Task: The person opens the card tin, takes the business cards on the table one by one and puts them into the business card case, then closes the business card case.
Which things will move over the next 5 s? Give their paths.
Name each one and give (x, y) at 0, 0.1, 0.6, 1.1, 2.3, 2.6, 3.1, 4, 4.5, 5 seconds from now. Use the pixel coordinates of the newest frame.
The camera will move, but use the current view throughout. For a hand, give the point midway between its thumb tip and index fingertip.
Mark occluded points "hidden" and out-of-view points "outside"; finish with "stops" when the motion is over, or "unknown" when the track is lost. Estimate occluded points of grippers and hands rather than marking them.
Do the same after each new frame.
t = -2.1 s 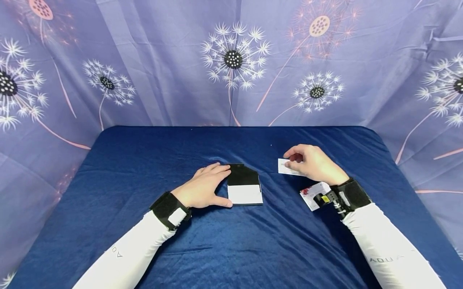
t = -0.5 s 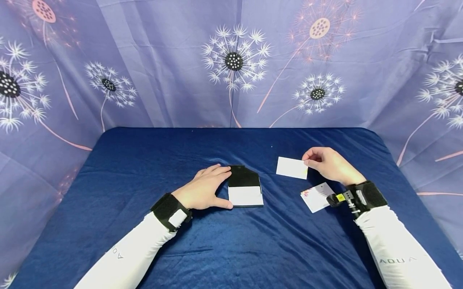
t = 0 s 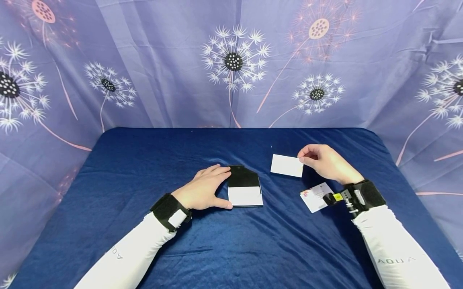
white business card: (287, 165) (285, 164) (278, 164) (267, 165) (246, 175) (244, 178) (243, 182) (244, 190) (244, 192) (245, 194)
right hand: (302, 159) (301, 158) (293, 158) (283, 158) (260, 166) (258, 169) (256, 173) (257, 180) (257, 182) (257, 185)

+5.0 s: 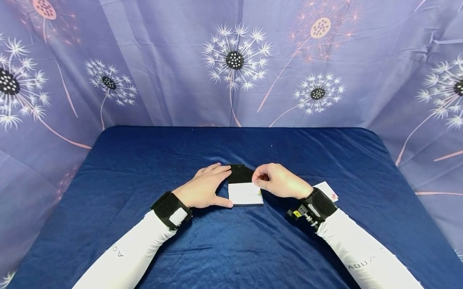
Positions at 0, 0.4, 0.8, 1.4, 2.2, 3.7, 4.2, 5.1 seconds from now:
white business card with red corners: (326, 189) (326, 189) (326, 189) (326, 189) (320, 194) (321, 183) (317, 179) (298, 169)
right hand: (257, 183) (257, 186) (261, 181) (288, 176) (326, 189) (331, 181) (329, 174) (310, 164)

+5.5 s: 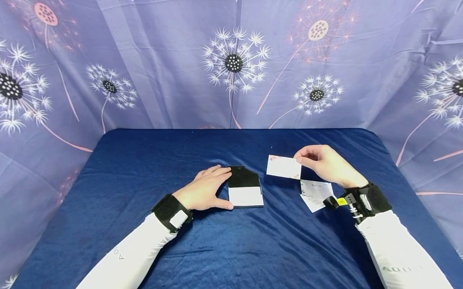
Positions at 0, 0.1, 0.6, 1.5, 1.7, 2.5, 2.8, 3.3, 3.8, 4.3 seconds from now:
white business card with red corners: (284, 167) (281, 166) (267, 167) (247, 174) (245, 176) (245, 183) (245, 189) (245, 192) (245, 194) (245, 196)
right hand: (298, 160) (295, 159) (281, 159) (260, 165) (258, 167) (257, 174) (257, 178) (257, 181) (257, 183) (257, 186)

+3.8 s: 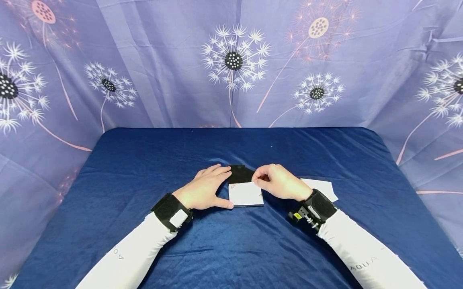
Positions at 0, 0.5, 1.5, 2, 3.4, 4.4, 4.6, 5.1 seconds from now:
white business card: (319, 186) (319, 186) (319, 186) (319, 186) (319, 187) (315, 180) (311, 177) (302, 172)
right hand: (257, 183) (257, 185) (272, 176) (304, 172) (332, 185) (330, 175) (327, 173) (317, 167)

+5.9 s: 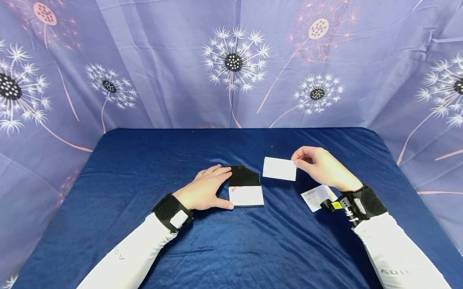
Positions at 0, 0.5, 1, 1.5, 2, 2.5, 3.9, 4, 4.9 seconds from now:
white business card: (279, 169) (267, 167) (256, 168) (247, 173) (245, 177) (245, 182) (246, 193) stops
right hand: (296, 162) (285, 160) (273, 160) (263, 165) (260, 168) (259, 173) (260, 184) stops

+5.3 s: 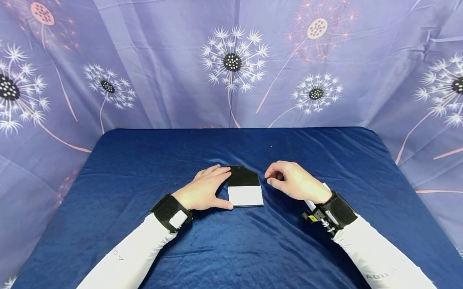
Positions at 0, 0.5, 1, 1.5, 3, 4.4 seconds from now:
white business card with gold logo: (312, 205) (312, 205) (312, 205) (318, 197) (311, 188) (275, 168)
right hand: (270, 181) (298, 175) (321, 185) (325, 192) (325, 179) (288, 161)

